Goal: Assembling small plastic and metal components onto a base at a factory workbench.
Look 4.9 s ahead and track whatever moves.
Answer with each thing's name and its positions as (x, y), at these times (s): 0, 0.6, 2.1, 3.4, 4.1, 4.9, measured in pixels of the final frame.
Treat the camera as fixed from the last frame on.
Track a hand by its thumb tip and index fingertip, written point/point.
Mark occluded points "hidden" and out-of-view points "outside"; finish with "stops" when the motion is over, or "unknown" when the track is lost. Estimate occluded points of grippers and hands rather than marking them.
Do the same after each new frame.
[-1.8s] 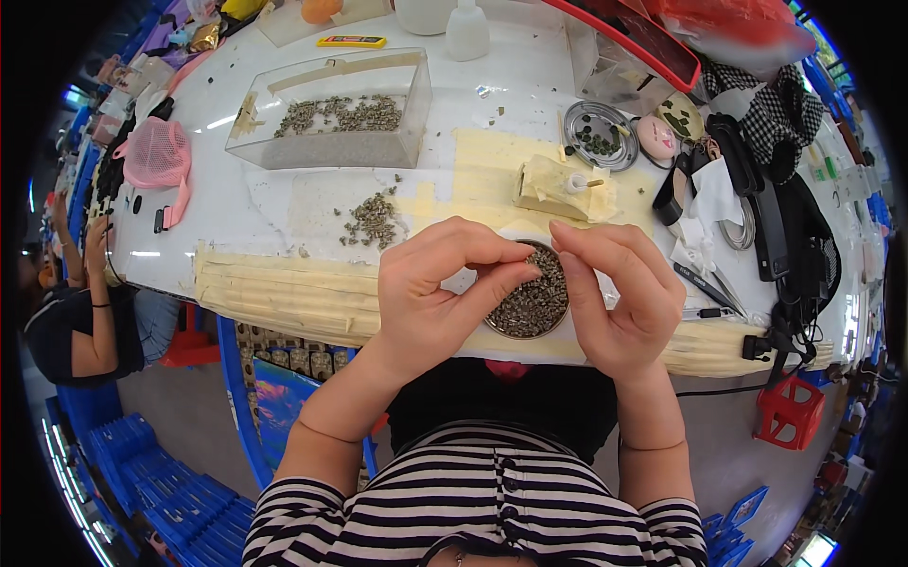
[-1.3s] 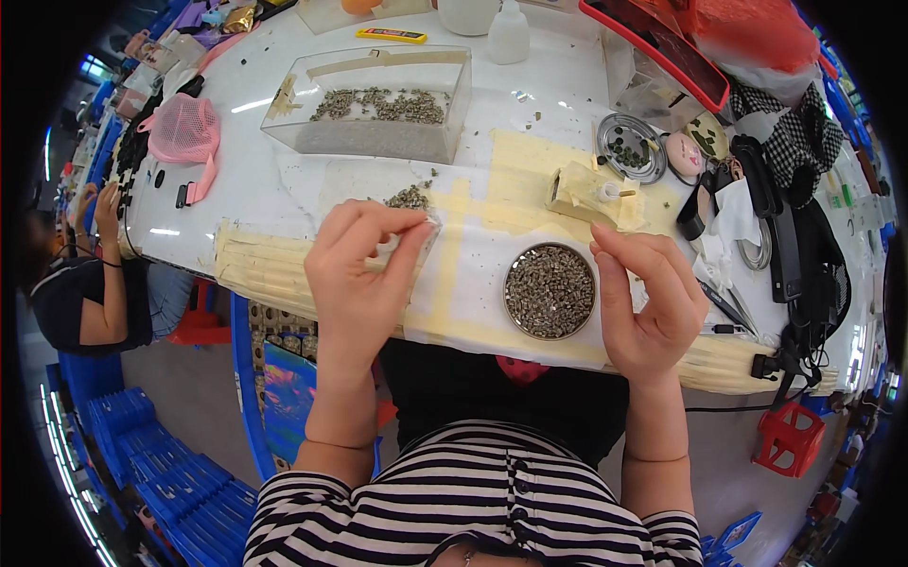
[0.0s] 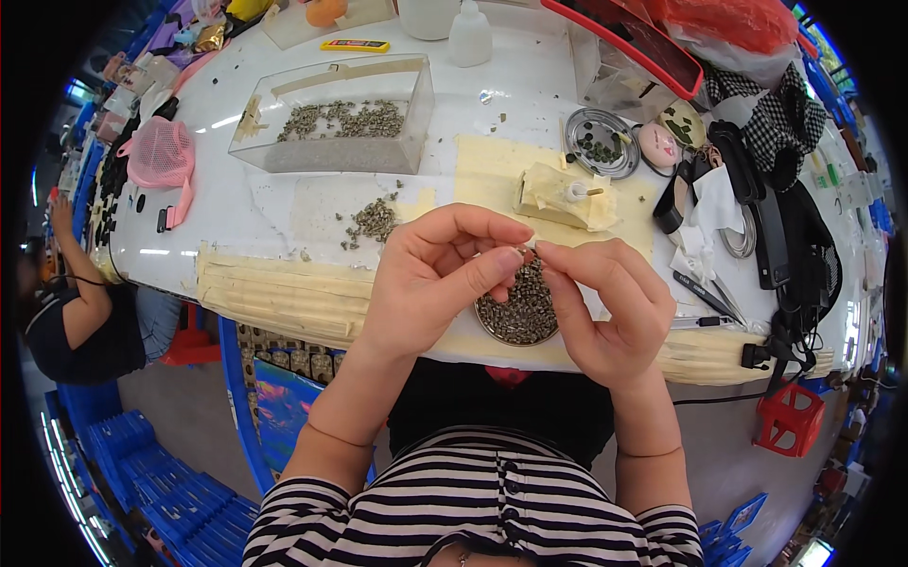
small metal component: (531, 245) (515, 241) (530, 259) (529, 263) (509, 258) (512, 250)
left hand: (508, 261)/(516, 234) (498, 250)/(503, 232) (505, 276)/(507, 256) (508, 280)/(509, 260) (503, 277)/(500, 255) (499, 267)/(498, 244)
right hand: (547, 271)/(543, 243) (535, 274)/(524, 239) (545, 270)/(546, 250) (542, 272)/(537, 249) (534, 283)/(510, 233) (531, 275)/(513, 220)

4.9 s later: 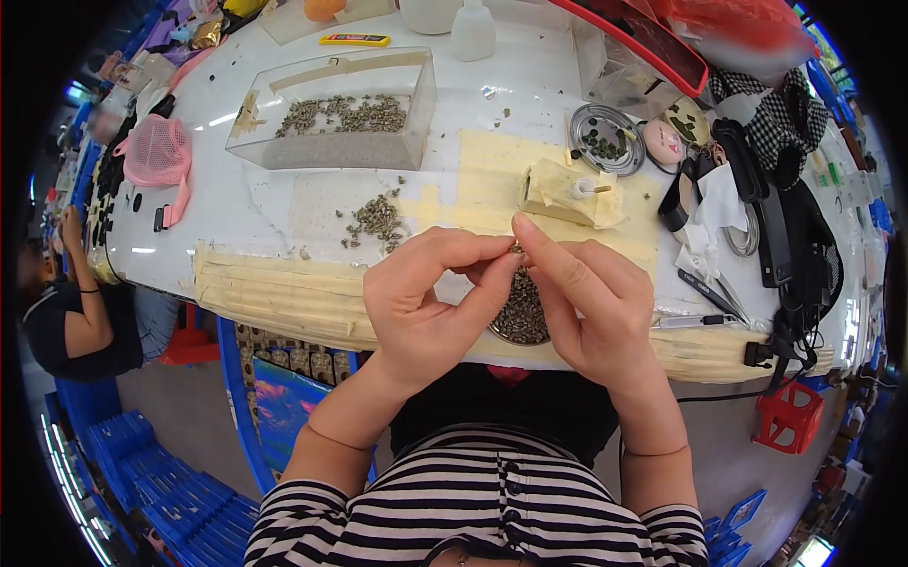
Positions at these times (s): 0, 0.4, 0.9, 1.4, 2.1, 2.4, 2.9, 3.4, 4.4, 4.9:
small metal component: (516, 248) (528, 262) (525, 264) (525, 262) (532, 264) hidden hidden hidden hidden hidden
left hand: (503, 266)/(502, 242) (514, 282)/(516, 263) (514, 282)/(515, 268) (515, 282)/(516, 269) (513, 283)/(513, 269) (480, 271)/(485, 255) (386, 192)/(382, 188) (520, 265)/(524, 263) (521, 277)/(527, 252) (518, 273)/(521, 255)
right hand: (536, 273)/(518, 218) (540, 273)/(538, 248) (540, 276)/(538, 252) (542, 273)/(540, 249) (550, 270)/(549, 245) (567, 261)/(569, 236) (564, 262)/(565, 240) (541, 272)/(545, 245) stops

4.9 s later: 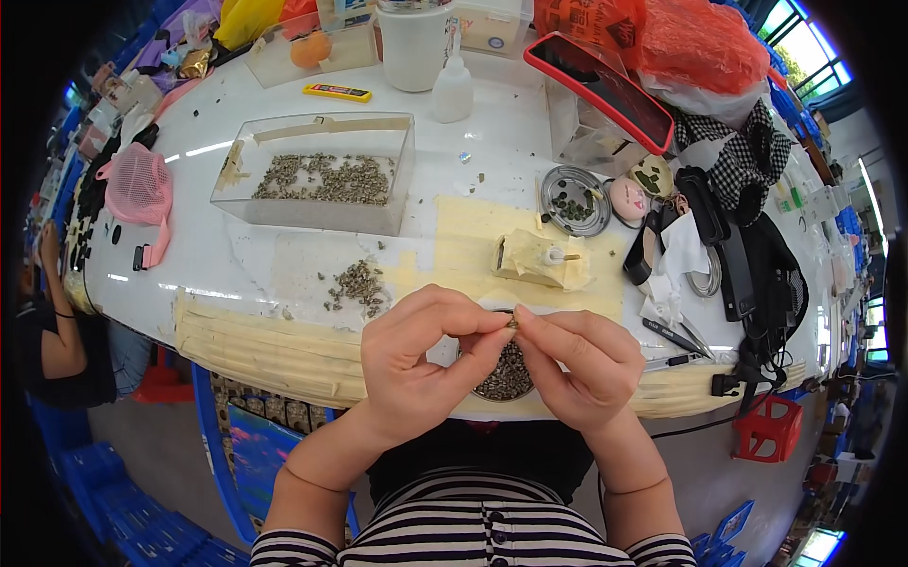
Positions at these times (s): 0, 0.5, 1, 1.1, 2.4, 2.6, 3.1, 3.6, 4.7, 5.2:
left hand: (495, 336)/(497, 321) (500, 345)/(503, 330) (501, 340)/(503, 334) (505, 340)/(507, 330) (506, 342)/(511, 324) (506, 339)/(512, 321) (504, 335)/(517, 314) (503, 336)/(513, 323) stops
right hand: (518, 336)/(520, 310) (520, 333)/(525, 318) (520, 341)/(523, 325) (522, 337)/(526, 322) (533, 328)/(525, 329) (532, 329)/(525, 329) (526, 332)/(529, 329) (523, 338)/(522, 330) (524, 328)/(528, 315) (522, 333)/(526, 316)

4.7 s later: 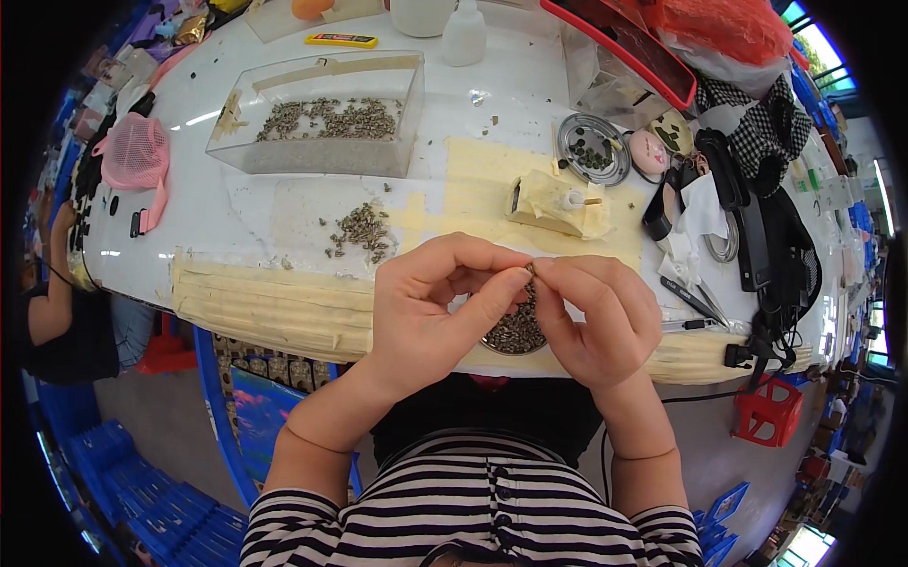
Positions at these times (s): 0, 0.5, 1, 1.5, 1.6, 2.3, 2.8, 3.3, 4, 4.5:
left hand: (514, 283)/(520, 258) (513, 280)/(524, 264) (511, 278)/(524, 275) (506, 277)/(518, 273) (508, 279)/(519, 273) (510, 284)/(513, 281) (511, 279)/(516, 273) (504, 280)/(515, 260) (514, 284)/(515, 272) (512, 284)/(514, 280)

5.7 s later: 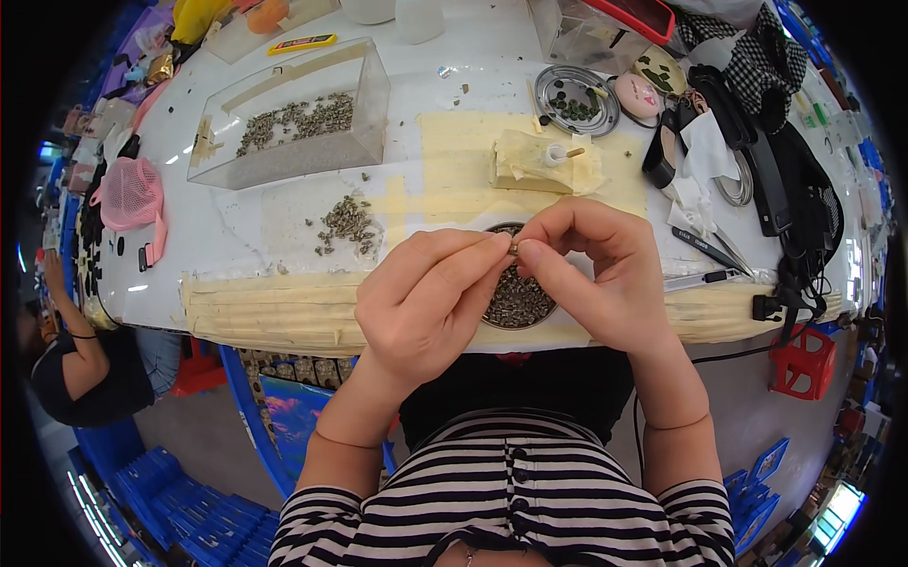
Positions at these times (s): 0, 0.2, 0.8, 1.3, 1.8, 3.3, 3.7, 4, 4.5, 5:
small metal component: (514, 247) (515, 246) (511, 255) (512, 263) (514, 246) (607, 288) (611, 292) (611, 296) (605, 295) (603, 296)
left hand: (496, 254)/(500, 235) (497, 257)/(500, 238) (493, 265)/(498, 249) (494, 272)/(500, 255) (496, 260)/(501, 238) (595, 299)/(596, 297) (603, 309)/(604, 303) (601, 314)/(603, 308) (594, 308)/(598, 300) (594, 307)/(597, 306)
right hand: (523, 254)/(521, 249) (522, 253)/(519, 249) (521, 257)/(518, 256) (520, 262)/(514, 263) (526, 248)/(523, 247) (610, 294)/(627, 289) (613, 299)/(627, 293) (615, 302)/(626, 299) (614, 301)/(625, 293) (606, 303)/(621, 297)

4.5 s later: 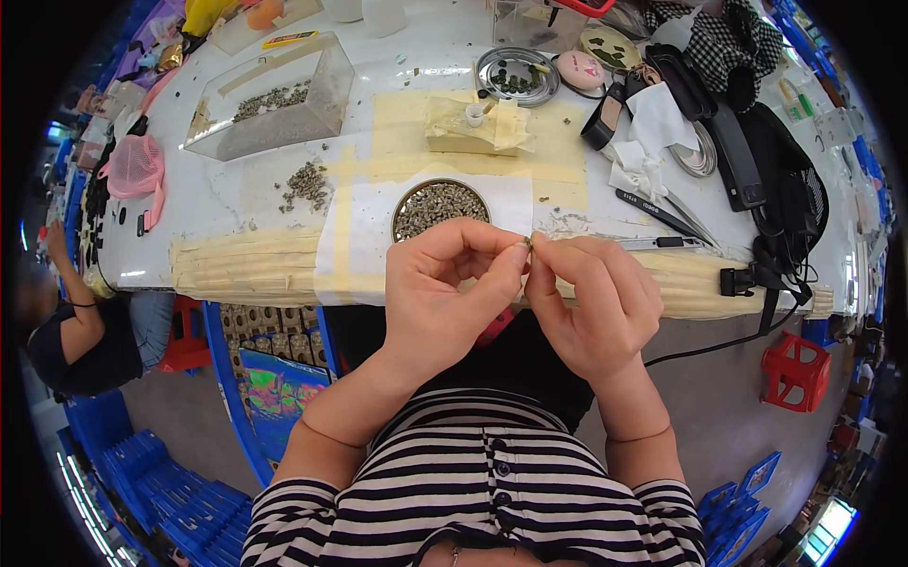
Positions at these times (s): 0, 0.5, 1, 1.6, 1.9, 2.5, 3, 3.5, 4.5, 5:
small metal component: (528, 242) (526, 244) (531, 241) (529, 262) (526, 261) (527, 266) (530, 264) (524, 253) stops
left hand: (516, 255)/(521, 248) (517, 255)/(521, 254) (515, 255)/(516, 240) (512, 269)/(515, 255) (508, 272)/(511, 261) (507, 271)/(511, 264) (515, 268)/(513, 264) stops
right hand: (543, 252)/(543, 236) (535, 254)/(541, 241) (542, 249)/(545, 232) (537, 271)/(542, 258) (534, 271)/(542, 257) (533, 276)/(537, 262) (536, 274)/(540, 265) (532, 263)/(537, 249) stops

